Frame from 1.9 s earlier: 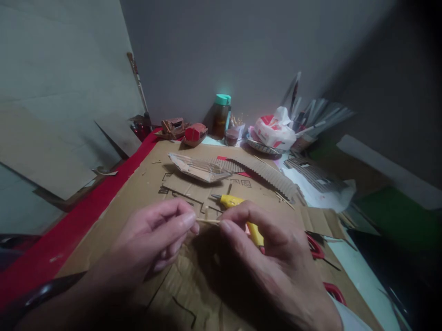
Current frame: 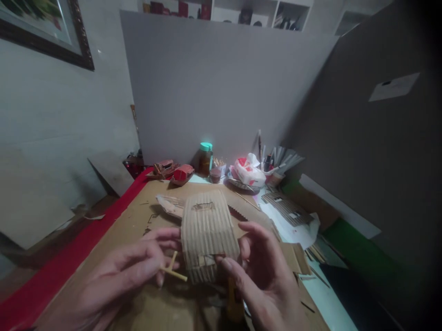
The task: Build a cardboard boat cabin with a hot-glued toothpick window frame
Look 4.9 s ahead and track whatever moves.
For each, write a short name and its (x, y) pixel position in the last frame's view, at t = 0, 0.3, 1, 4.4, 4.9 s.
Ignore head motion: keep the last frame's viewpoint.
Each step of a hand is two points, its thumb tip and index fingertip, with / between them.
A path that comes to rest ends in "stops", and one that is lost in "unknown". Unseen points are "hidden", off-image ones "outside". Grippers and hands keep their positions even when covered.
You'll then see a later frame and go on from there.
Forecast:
T-shaped toothpick frame: (171, 270) (179, 276) (177, 270) (197, 292) (194, 286)
cardboard cabin piece with window cutouts: (208, 235) (196, 238) (186, 237) (203, 252) (201, 249)
left hand: (161, 255)/(157, 283) (166, 261)/(162, 294) (166, 254)/(164, 286) (184, 282)/(182, 307) (183, 279)/(182, 301)
right hand: (229, 255)/(238, 230) (218, 263)/(215, 245) (221, 272)/(210, 248) (208, 265)/(209, 272) unknown

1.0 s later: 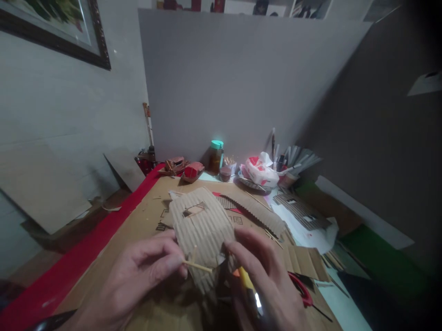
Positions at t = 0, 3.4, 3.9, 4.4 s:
T-shaped toothpick frame: (193, 265) (212, 288) (209, 282) (208, 282)
cardboard cabin piece with window cutouts: (201, 234) (216, 249) stops
left hand: (182, 248)/(181, 279) (199, 277)/(197, 301) (198, 274)/(197, 295) (197, 274)/(195, 298)
right hand: (236, 271)/(225, 246) (224, 262)/(224, 269) unknown

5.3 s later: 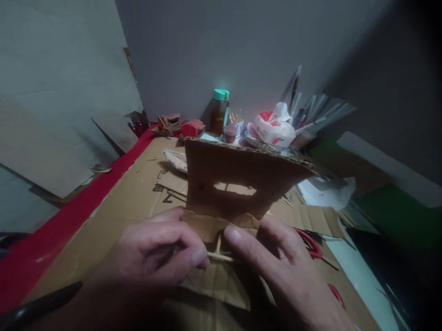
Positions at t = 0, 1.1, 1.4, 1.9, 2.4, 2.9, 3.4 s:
T-shaped toothpick frame: (218, 255) (217, 255) (215, 253) (216, 257) (212, 255) (204, 246) (206, 251)
cardboard cabin piece with window cutouts: (227, 218) (228, 215) (229, 214) (228, 215) (225, 216) (218, 208) (224, 215)
left hand: (201, 240)/(202, 269) (200, 237)/(203, 256) (203, 239)/(208, 249) (202, 236)/(212, 247) (200, 234)/(205, 240) (195, 229)/(197, 232) (195, 233)/(205, 240)
right hand: (221, 222)/(214, 221) (219, 229)/(239, 246) (218, 234)/(258, 257) (217, 227)/(220, 239) (215, 236)/(219, 240) (209, 258)/(206, 204) (205, 249)/(212, 201)

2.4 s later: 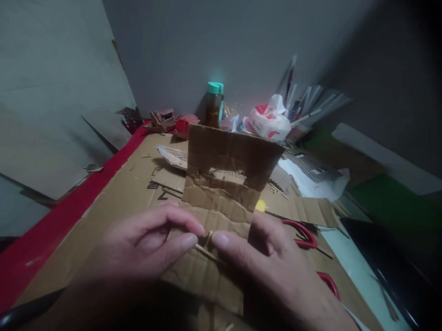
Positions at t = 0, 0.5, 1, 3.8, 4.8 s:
T-shaped toothpick frame: (207, 250) (198, 241) (200, 247) (202, 260) (199, 257)
cardboard cabin piece with window cutouts: (220, 211) (212, 203) (218, 210) (213, 220) (212, 218)
left hand: (195, 229)/(200, 235) (190, 225)/(191, 228) (190, 229)/(199, 235) (214, 236)/(203, 213) (207, 248)/(206, 206)
right hand: (209, 231)/(213, 234) (203, 254)/(200, 199) (199, 245)/(207, 196) (204, 234)/(200, 209) (211, 220)/(203, 195)

